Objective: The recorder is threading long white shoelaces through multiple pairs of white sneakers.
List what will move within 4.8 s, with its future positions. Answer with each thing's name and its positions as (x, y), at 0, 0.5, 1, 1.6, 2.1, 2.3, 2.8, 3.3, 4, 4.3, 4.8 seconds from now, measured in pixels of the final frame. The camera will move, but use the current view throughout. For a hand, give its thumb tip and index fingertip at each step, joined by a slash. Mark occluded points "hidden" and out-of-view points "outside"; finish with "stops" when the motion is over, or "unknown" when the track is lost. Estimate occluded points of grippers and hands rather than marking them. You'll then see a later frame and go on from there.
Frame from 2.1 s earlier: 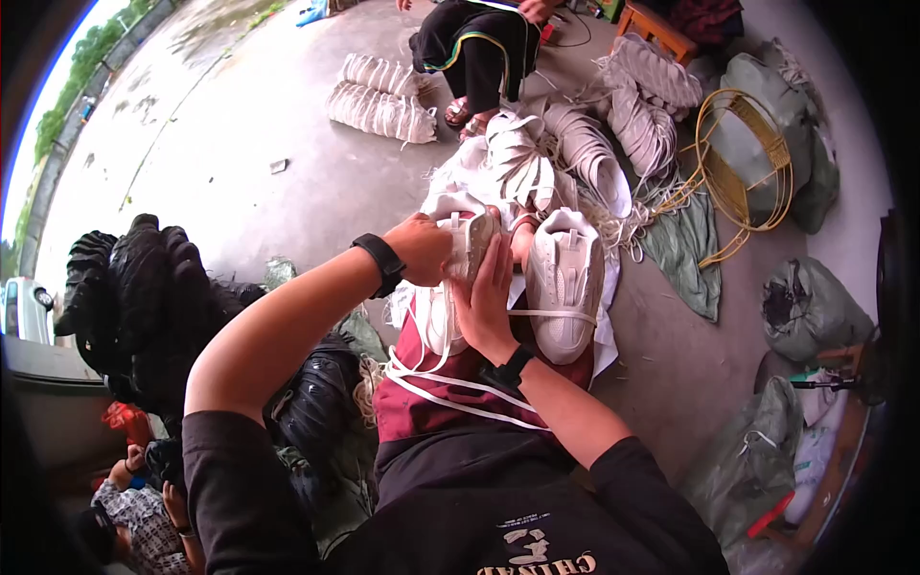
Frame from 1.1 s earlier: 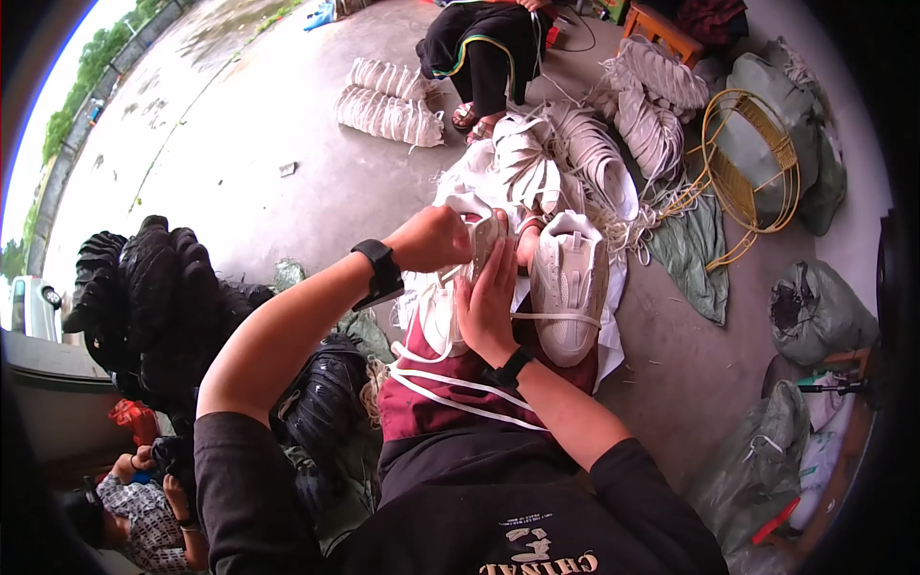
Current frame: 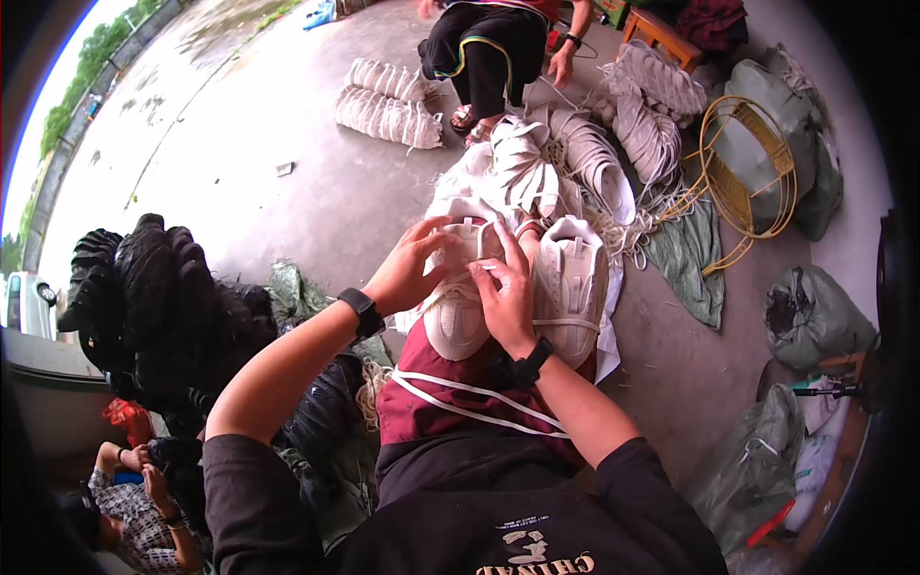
long white shoelace: (450, 286) (513, 265) (553, 276) (491, 281) (471, 280) (466, 279) (458, 279) (460, 280) (489, 266) (502, 264) (499, 266)
left hand: (451, 265)/(462, 238) (444, 269)/(448, 256) (445, 280)/(447, 277) (428, 283)/(438, 278) (430, 292)/(435, 301) (430, 292)/(436, 290) (407, 281)/(413, 271) (420, 303)/(416, 310) (436, 267)/(433, 271) (448, 288)/(443, 283) (446, 278)/(444, 275)
right hand: (477, 264)/(480, 263) (671, 225)/(654, 225) (733, 256)/(722, 253) (593, 246)/(581, 260) (505, 280)/(517, 284) (499, 279)/(514, 290) (500, 275)/(505, 283) (494, 270)/(507, 288) (547, 241)/(553, 261) (611, 222)/(616, 244) (599, 226)/(597, 250)

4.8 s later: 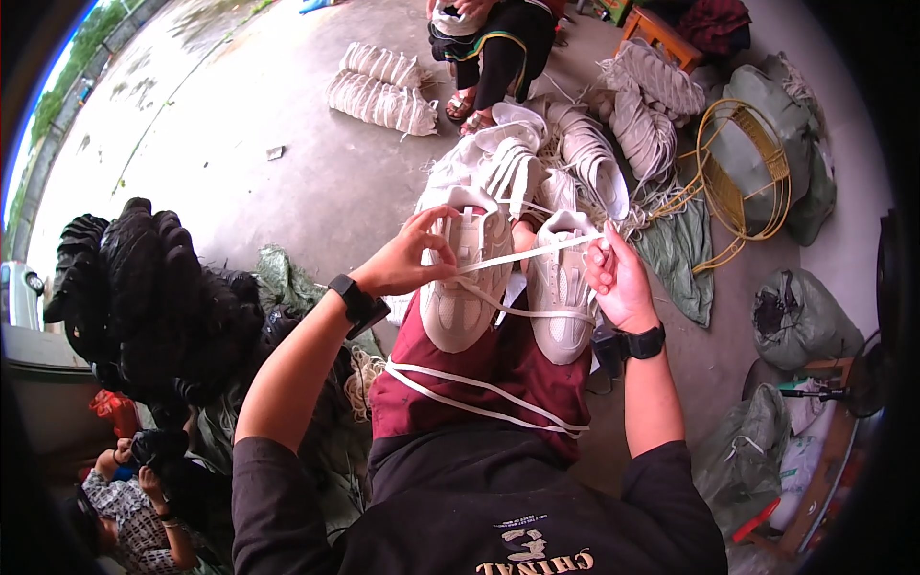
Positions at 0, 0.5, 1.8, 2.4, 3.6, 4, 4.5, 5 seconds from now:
white sneaker: (466, 273) (466, 274) (468, 273) (467, 271) (485, 268) (474, 269) (455, 269) (448, 267)
long white shoelace: (512, 259) (510, 257) (518, 248) (510, 255) (464, 339) (493, 304) (463, 292) (456, 281)
left hand: (457, 271)/(454, 266) (460, 277)/(456, 271) (475, 284)/(477, 243) (472, 293)/(471, 224) (468, 250)/(478, 229) (374, 298)/(388, 254) (443, 258)/(449, 205) (437, 254)/(449, 203)
right hand: (616, 222)/(613, 246) (613, 224)/(597, 234) (633, 209)/(626, 218) (636, 206)/(637, 215) (510, 451)/(493, 441) (510, 322)/(524, 298) (473, 293)/(481, 315) (463, 278)/(463, 287)

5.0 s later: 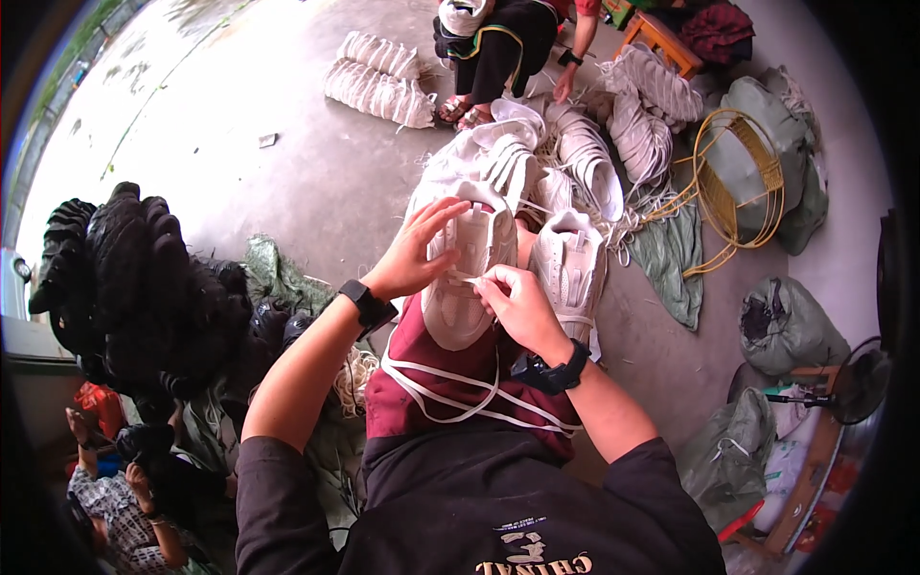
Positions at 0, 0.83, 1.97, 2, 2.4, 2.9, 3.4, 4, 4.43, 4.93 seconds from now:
white sneaker: (466, 267) (457, 267) (528, 262) (531, 262) (558, 267) (582, 269) (580, 271) (607, 277) stops
long white shoelace: (474, 282) (478, 272) (615, 280) (617, 282) (643, 303) (671, 303) (732, 301) (708, 302) (663, 300) (630, 256)
left hand: (456, 253)/(472, 200) (453, 274)/(464, 204) (518, 270)/(531, 201) (520, 271)/(532, 201) (552, 278)/(559, 206) (569, 281)/(600, 212) (575, 284)/(597, 274) (657, 309)/(648, 303) (808, 226)/(771, 261) (826, 189)/(785, 235)
right hand: (483, 279)/(481, 288) (509, 267)/(511, 262) (749, 293)/(749, 289) (753, 295)/(753, 292) (785, 330)/(786, 327) (807, 329)/(807, 328) (827, 316)/(826, 311) (794, 284)/(794, 276) (653, 281)/(642, 276) (554, 272)/(553, 273)

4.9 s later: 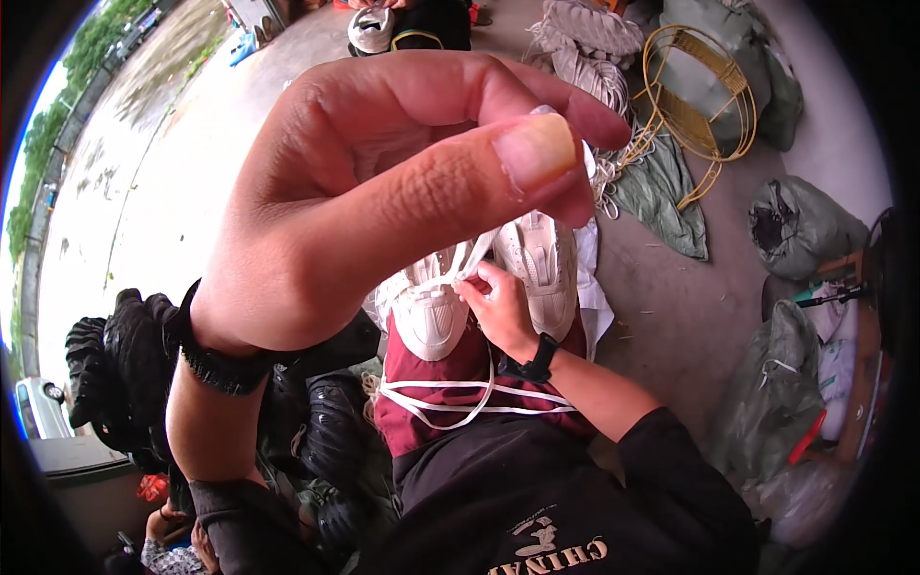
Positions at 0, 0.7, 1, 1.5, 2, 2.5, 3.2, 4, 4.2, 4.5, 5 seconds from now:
white sneaker: (430, 295) (430, 295) (431, 286) (458, 269) (465, 265) (475, 260) (481, 254) (482, 253) (490, 255) (479, 252) (481, 252)
long white shoelace: (467, 266) (472, 397) (495, 290) (501, 282) (503, 282) (506, 280) (493, 287) (414, 268) (391, 280) (450, 275) (459, 278)
left hand: (531, 80)/(529, 216) (565, 264)/(559, 262) (436, 235)/(433, 243) (444, 257)/(445, 265) (448, 261)/(449, 273) (454, 261)/(450, 273) (462, 269)/(458, 273) (302, 239)/(304, 242) (229, 268)/(230, 265) (405, 260)/(406, 244) (436, 270)/(430, 260)
right hand: (461, 279)/(463, 279) (449, 290)/(454, 283) (462, 279)/(476, 256) (461, 274)/(473, 244) (464, 273)/(478, 236) (468, 269)/(486, 232) (444, 305)/(457, 263) (456, 297)/(469, 258) (453, 303)/(480, 245) (451, 296)/(470, 242) (454, 294)/(457, 261)

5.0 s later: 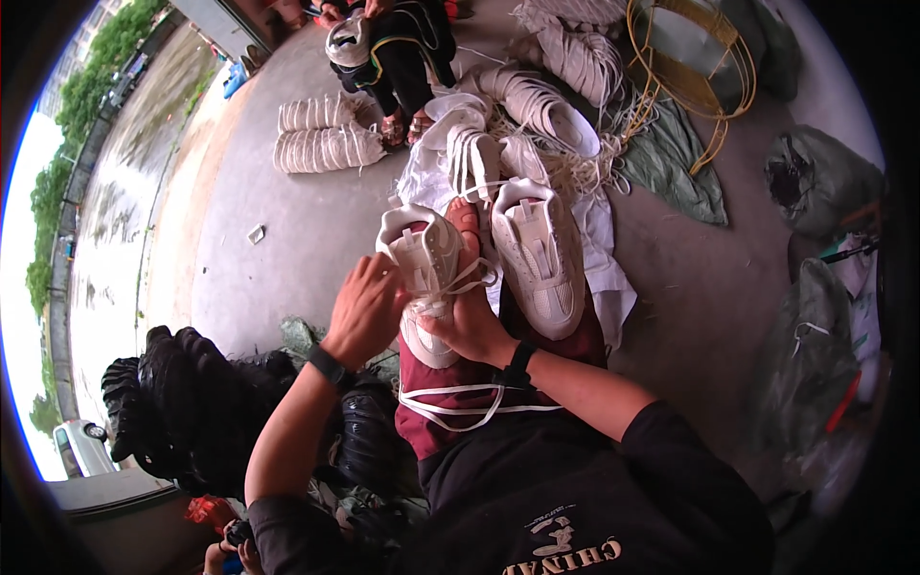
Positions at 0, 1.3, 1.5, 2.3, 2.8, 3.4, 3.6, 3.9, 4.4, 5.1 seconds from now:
long white shoelace: (434, 296) (437, 291) (433, 292) (412, 294) (412, 292) (407, 296) (406, 298) (402, 292) (414, 311) (490, 286)
left hand: (410, 291)/(402, 282) (416, 297)/(411, 283) (412, 298)/(407, 286) (380, 288)/(377, 280) (389, 304)/(383, 292) (376, 301)/(367, 305) (374, 303)/(362, 308) (363, 299)/(350, 305) (429, 380)/(435, 366) (397, 328)/(386, 321)
right hand: (432, 311)/(433, 278) (456, 287)/(454, 276) (450, 289)/(453, 285) (420, 316)/(466, 241) (420, 319)/(466, 244) (418, 315)/(462, 248) (418, 315)/(461, 251) (413, 316)/(459, 249) (447, 324)/(464, 280) (647, 282)/(626, 290)

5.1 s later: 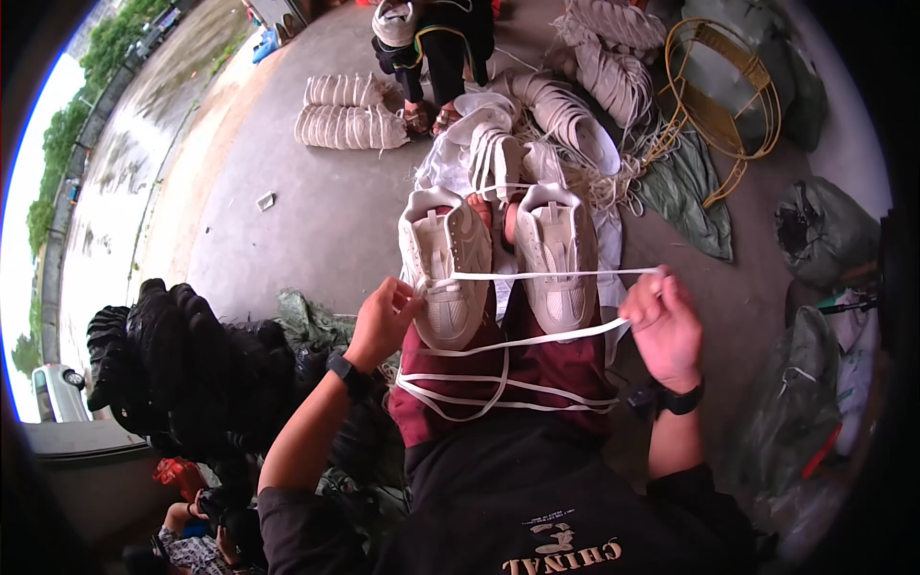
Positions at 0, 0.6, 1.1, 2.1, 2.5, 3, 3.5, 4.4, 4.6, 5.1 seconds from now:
long white shoelace: (510, 276) (463, 272) (439, 277) (434, 275) (442, 287) stops
long white shoelace: (493, 379) (493, 379) (493, 379) (493, 379) (493, 379) (430, 387) (383, 397) (316, 414) (319, 410) (347, 423)
left hand: (422, 299)/(411, 292) (317, 248)/(322, 261) (168, 218)/(180, 183) (282, 195)/(294, 191) (351, 252)/(350, 245) (390, 361)/(405, 381) (328, 353)/(334, 349) (223, 334)/(228, 320) (228, 336)/(233, 320) (286, 350)/(311, 341)
right hand: (678, 277)/(659, 282) (747, 192)/(723, 171) (564, 148)/(537, 140) (514, 115)/(489, 118) (508, 209)/(514, 198) (465, 406)/(470, 380) (466, 428)/(469, 412) (483, 452)/(499, 452) (507, 448)/(514, 453) (447, 409)/(433, 385)

